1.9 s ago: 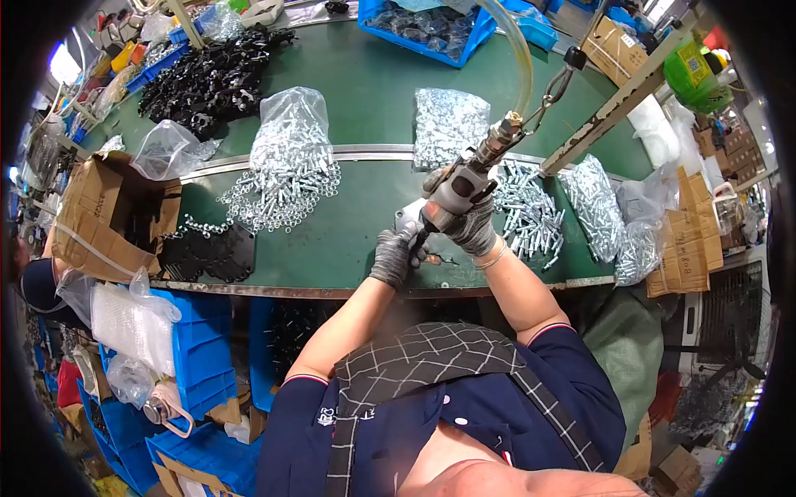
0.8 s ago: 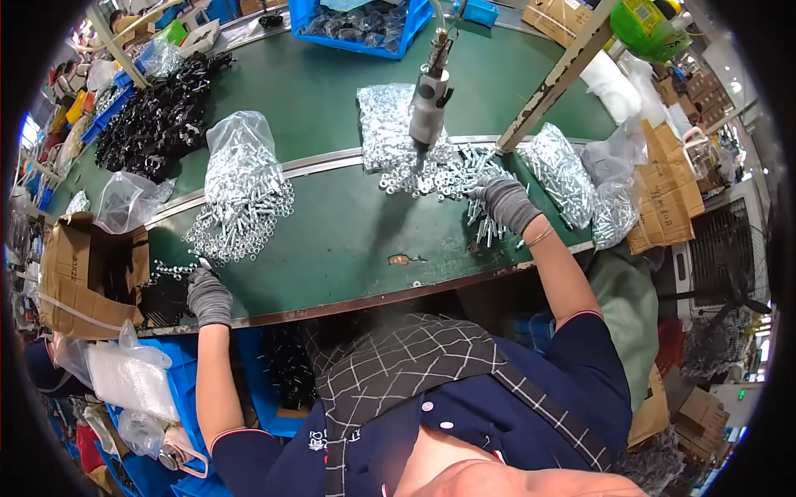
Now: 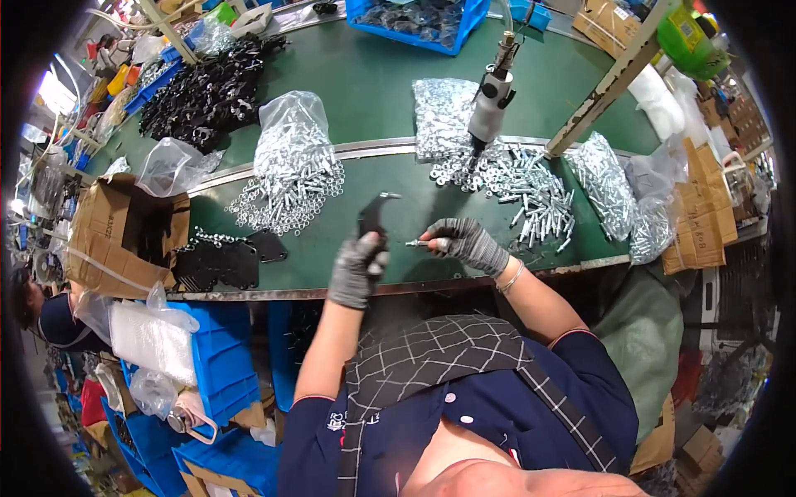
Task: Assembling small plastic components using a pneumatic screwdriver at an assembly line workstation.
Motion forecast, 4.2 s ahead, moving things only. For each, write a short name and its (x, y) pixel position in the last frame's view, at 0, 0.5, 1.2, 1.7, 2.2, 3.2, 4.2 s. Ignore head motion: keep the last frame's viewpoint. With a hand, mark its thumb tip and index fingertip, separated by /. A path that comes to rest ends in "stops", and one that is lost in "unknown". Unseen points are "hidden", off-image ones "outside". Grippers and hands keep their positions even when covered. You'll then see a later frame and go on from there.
black bracket plate: (372, 224) (400, 230) (406, 231) (409, 220) (417, 215) (422, 217) (428, 217)
left hand: (374, 232)/(381, 239) (398, 243)/(411, 246) (407, 240)/(424, 242) (413, 225)/(417, 233) (420, 220)/(425, 224) (427, 221)/(428, 214) (430, 216)/(438, 226)
right hand: (434, 245)/(426, 241) (431, 250)/(425, 248) (438, 245)/(434, 243) (491, 194)/(488, 190) (441, 231)/(439, 228) (439, 235)/(446, 228) (457, 116)/(468, 90)

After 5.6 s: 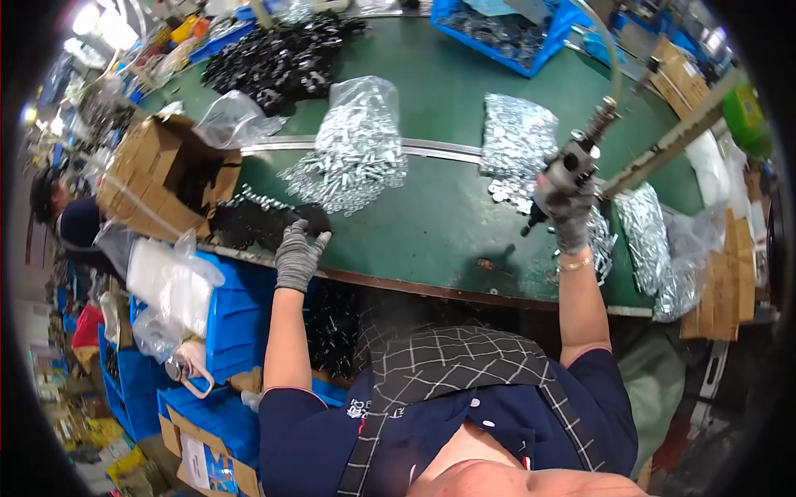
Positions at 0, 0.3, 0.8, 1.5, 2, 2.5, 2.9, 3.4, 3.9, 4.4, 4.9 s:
pneumatic screwdriver: (567, 174) (561, 147) (564, 128) (564, 128) (564, 128) (564, 128) (564, 128) (564, 128) (564, 128) (562, 119) (539, 197)
black bracket plate: (312, 221) (305, 220) (293, 213) (456, 222) (462, 229) (474, 220) (476, 220) (468, 216) (472, 224) stops
left hand: (320, 232)/(299, 223) (327, 221)/(303, 216) (301, 221)/(296, 226) (453, 230)/(465, 240) (448, 237)/(466, 248) (471, 227)/(476, 240) (475, 227)/(480, 241) (471, 223)/(480, 222) (483, 222)/(491, 232) (477, 224)/(483, 231) (476, 230)/(480, 238)
right hand: (542, 175)/(560, 155) (543, 188)/(551, 173) (561, 231)/(560, 223) (486, 243)/(482, 237) (479, 254)/(476, 253) (551, 225)/(559, 230) (492, 243)/(486, 234) (482, 250)/(477, 239) (484, 246)/(488, 235) (566, 119)/(558, 113) (516, 207)/(535, 168)

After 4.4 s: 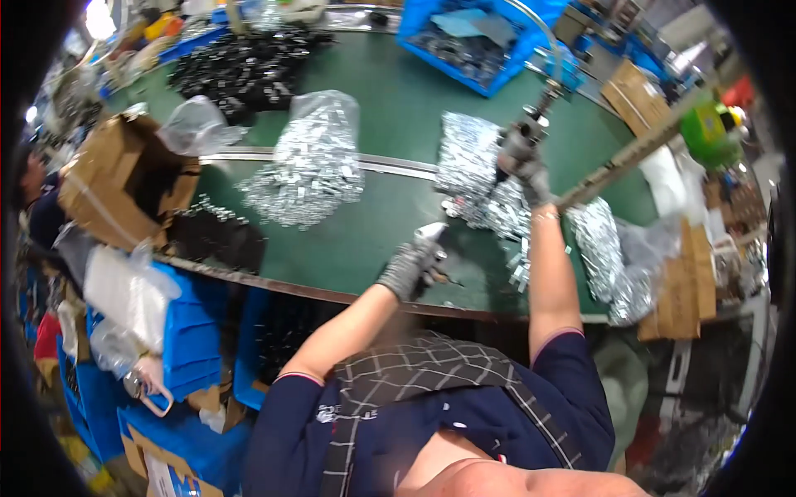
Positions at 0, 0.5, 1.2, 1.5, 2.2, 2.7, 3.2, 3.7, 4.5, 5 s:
pneumatic screwdriver: (522, 140) (498, 213) (491, 217) (531, 196) (536, 153) stops
black bracket plate: (429, 237) (434, 240) (434, 244) (293, 309) hidden hidden hidden hidden hidden hidden
black bracket plate: hidden hidden hidden hidden (234, 228) (395, 243) (403, 250) (411, 241) (426, 237) (426, 236)
left hand: (435, 241)/(442, 248) (434, 247)/(438, 255) (430, 248)/(434, 255) (306, 278)/(305, 281) (255, 250)/(242, 240) (403, 249)/(404, 259) (402, 257)/(417, 266) (420, 246)/(425, 256) (431, 244)/(435, 256) (428, 241)/(434, 256)
right hand: (526, 141)/(518, 135) (475, 223)/(494, 187) (467, 224)/(485, 196) (523, 199)/(540, 177) (519, 243)/(518, 237) (437, 273)/(433, 267) (432, 271)/(431, 271) (494, 241)/(503, 238) (444, 262)/(441, 251) (435, 259)/(442, 254)

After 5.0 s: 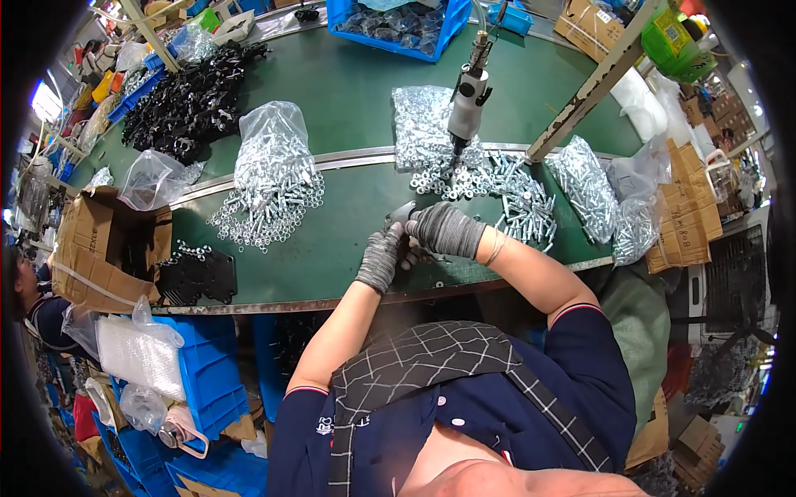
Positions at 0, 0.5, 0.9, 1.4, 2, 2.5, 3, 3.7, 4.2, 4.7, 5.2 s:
pneumatic screwdriver: (468, 106) (468, 106) (445, 167) (436, 194) (479, 151) (475, 107) stops
black bracket plate: (400, 217) (402, 221) (401, 222) (399, 220) (294, 351) hidden hidden hidden hidden hidden hidden
black bracket plate: hidden hidden hidden hidden (225, 261) (208, 252) (335, 235) (379, 243) (379, 238) (392, 226) (402, 219)
silver threaded pin: hidden hidden hidden hidden hidden hidden (409, 242) (399, 266) (397, 257) hidden hidden
left hand: (400, 223)/(411, 237) (400, 223)/(411, 236) (401, 226)/(409, 238) (401, 223)/(406, 234) (249, 269)/(225, 264) (223, 266)/(214, 257) (335, 236)/(343, 251) (374, 250)/(386, 256) (372, 249)/(393, 255) (394, 226)/(403, 238) (405, 225)/(411, 239)
right hand: (411, 241)/(417, 233) (481, 102)/(503, 83) (419, 176)/(424, 150) (408, 208)/(414, 177) (463, 158)/(472, 131) (498, 216)/(496, 207) (423, 248)/(417, 241) (409, 261)/(403, 266) (409, 251)/(407, 251) (475, 214)/(482, 207) (424, 238)/(425, 229)

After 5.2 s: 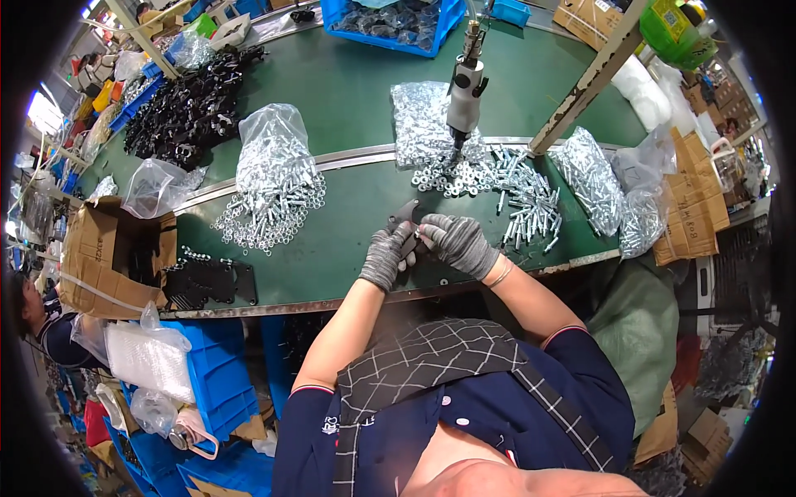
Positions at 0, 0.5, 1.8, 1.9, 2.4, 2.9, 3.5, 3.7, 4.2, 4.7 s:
pneumatic screwdriver: (465, 97) (465, 97) (455, 105) (451, 143) (436, 189) (427, 189) (464, 151) (458, 130) (478, 102) (478, 102)
black bracket plate: hidden hidden hidden hidden hidden hidden (240, 275) (235, 282) (224, 276) (380, 237)
silver threaded pin: hidden hidden hidden hidden hidden hidden hidden hidden (492, 201) (405, 254)
left hand: (407, 223)/(414, 237) (408, 222)/(413, 229) (407, 222)/(413, 234) (408, 223)/(414, 235) (406, 223)/(414, 236) (406, 223)/(415, 236) (266, 281)/(251, 276) (255, 292)/(234, 272) (239, 276)/(234, 276) (378, 246)/(391, 256)
right hand: (426, 236)/(426, 228) (421, 238)/(419, 231) (432, 124)/(445, 94) (431, 160)/(441, 124) (417, 209)/(426, 164) (409, 213)/(419, 175) (492, 140)/(480, 121) (498, 116)/(473, 109) (501, 194)/(494, 186) (412, 255)/(404, 256)

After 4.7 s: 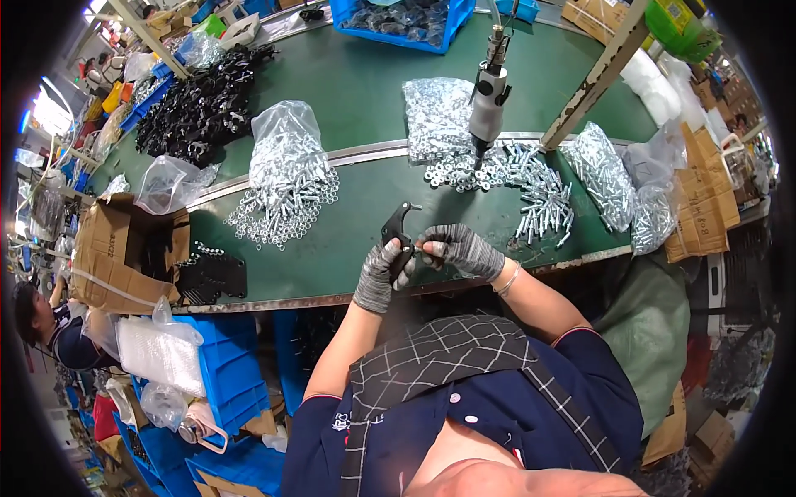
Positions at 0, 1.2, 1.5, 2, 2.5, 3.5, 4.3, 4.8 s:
black bracket plate: (396, 230) (404, 231) (401, 231) (400, 226) (421, 213) stops
small silver nut: hidden hidden hidden hidden (484, 187) hidden (429, 222) (433, 228)
left hand: (394, 239)/(406, 249) (393, 242)/(413, 243) (392, 242)/(412, 242) (396, 239)/(415, 241) (425, 219)/(432, 231) (421, 216)/(427, 220) stops
right hand: (427, 248)/(420, 249) (428, 257)/(428, 249) (427, 253)/(427, 247) (429, 249)/(428, 241) (483, 187)/(492, 186) (436, 231)/(434, 222) (434, 236)/(435, 222) (471, 133)/(491, 111)

